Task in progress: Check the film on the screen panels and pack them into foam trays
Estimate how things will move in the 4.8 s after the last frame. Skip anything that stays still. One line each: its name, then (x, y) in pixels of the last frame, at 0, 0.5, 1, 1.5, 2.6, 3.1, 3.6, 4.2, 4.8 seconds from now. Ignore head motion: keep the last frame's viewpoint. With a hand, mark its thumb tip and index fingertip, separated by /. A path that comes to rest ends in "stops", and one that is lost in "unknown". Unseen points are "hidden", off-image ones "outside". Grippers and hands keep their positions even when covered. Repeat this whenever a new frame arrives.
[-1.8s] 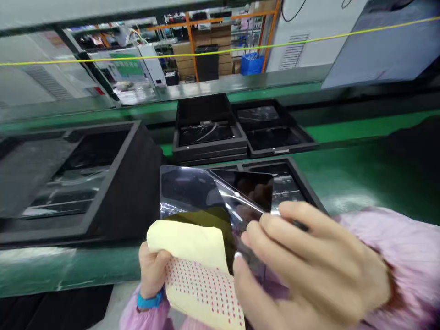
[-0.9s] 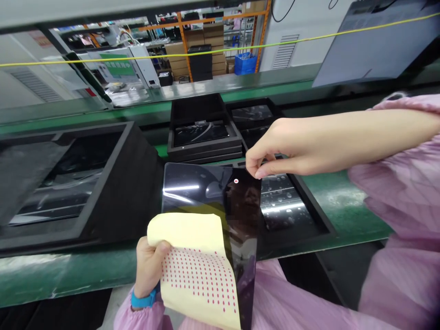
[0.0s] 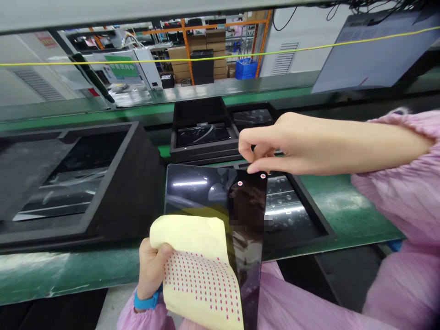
yellow sheet of red stickers: (198, 270) (205, 268) (219, 261) (216, 264) (219, 247) (216, 224) (203, 211) (219, 223) (220, 220)
black screen panel with stickers: (232, 229) (220, 208) (224, 201) (226, 203) (242, 200) (226, 174) (245, 141) (199, 113) (200, 133)
left hand: (171, 242)/(178, 241) (175, 247)/(185, 244) (192, 237)/(200, 247) (192, 239)/(201, 245) (193, 219)/(206, 213) (179, 207)/(192, 201) (183, 206)/(191, 200) (204, 208)/(207, 203) (203, 208)/(206, 203)
right hand: (253, 167)/(255, 167) (257, 182)/(236, 179) (255, 176)/(242, 168) (264, 173)/(238, 184) (239, 168)/(244, 146) (239, 201)/(232, 187) (254, 127)/(252, 124) (203, 106)/(195, 101) (203, 142)/(201, 138)

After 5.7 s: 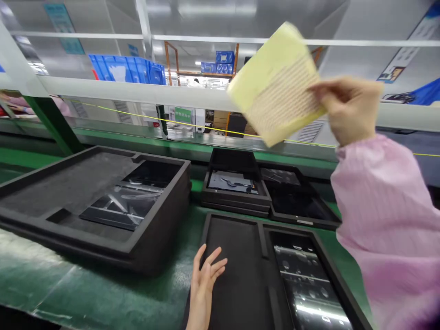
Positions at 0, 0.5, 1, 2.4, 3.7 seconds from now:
yellow sheet of red stickers: (278, 85) (312, 108) (358, 193) (319, 90) (319, 90)
left hand: (206, 259)/(202, 245) (211, 261)/(210, 250) (222, 265)/(221, 255) (233, 269)/(231, 262) unknown
right hand: (320, 91)/(307, 88) (304, 139)/(298, 134) (292, 194)/(290, 182) (340, 132)/(371, 108) (292, 225)/(293, 215)

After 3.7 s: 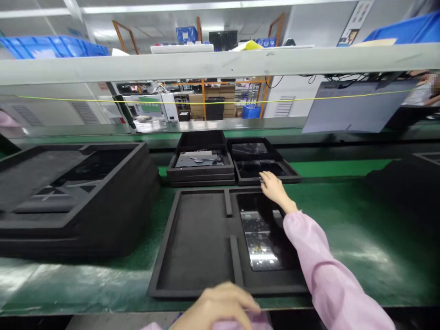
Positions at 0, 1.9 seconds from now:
black screen panel with bubbled film: (265, 234) (236, 248)

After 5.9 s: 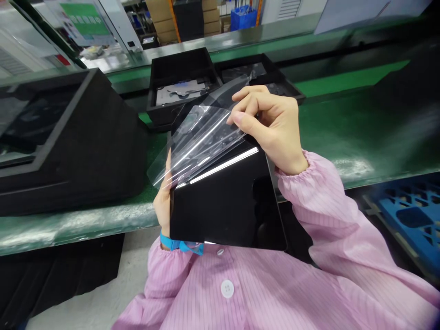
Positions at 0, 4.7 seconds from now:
black screen panel with bubbled film: (223, 188) outside
left hand: (178, 171)/(175, 151) (161, 187)/(168, 171)
right hand: (234, 115)/(250, 134) (275, 73)/(276, 77)

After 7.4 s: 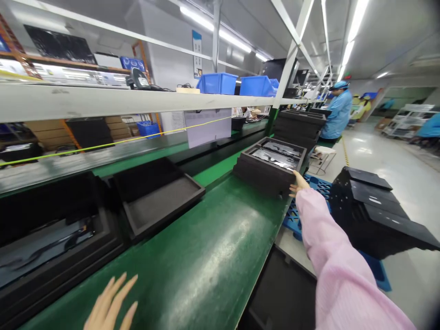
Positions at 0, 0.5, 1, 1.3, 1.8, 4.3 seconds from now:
black foam tray: hidden (272, 155) (275, 164) (277, 196) (246, 251) outside
black screen panel with silver back: (274, 159) (265, 158) (269, 166) (272, 201) (236, 267) outside

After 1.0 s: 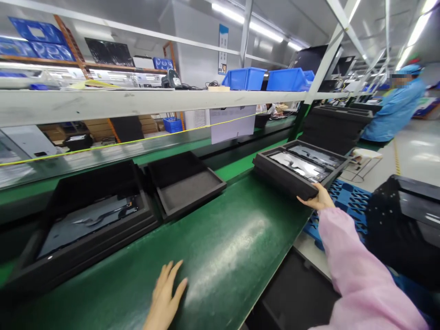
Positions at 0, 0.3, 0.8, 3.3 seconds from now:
black foam tray: (302, 165) (304, 197) (266, 245) (63, 312)
black screen panel with silver back: (296, 167) (297, 202) (256, 257) (158, 323)
left hand: (184, 278)/(183, 263) (273, 239)/(254, 225) (237, 282)/(225, 263) (131, 320)/(131, 283)
right hand: (311, 181)/(304, 183) (315, 237)/(313, 236) outside/(288, 313) (174, 195)/(150, 200)

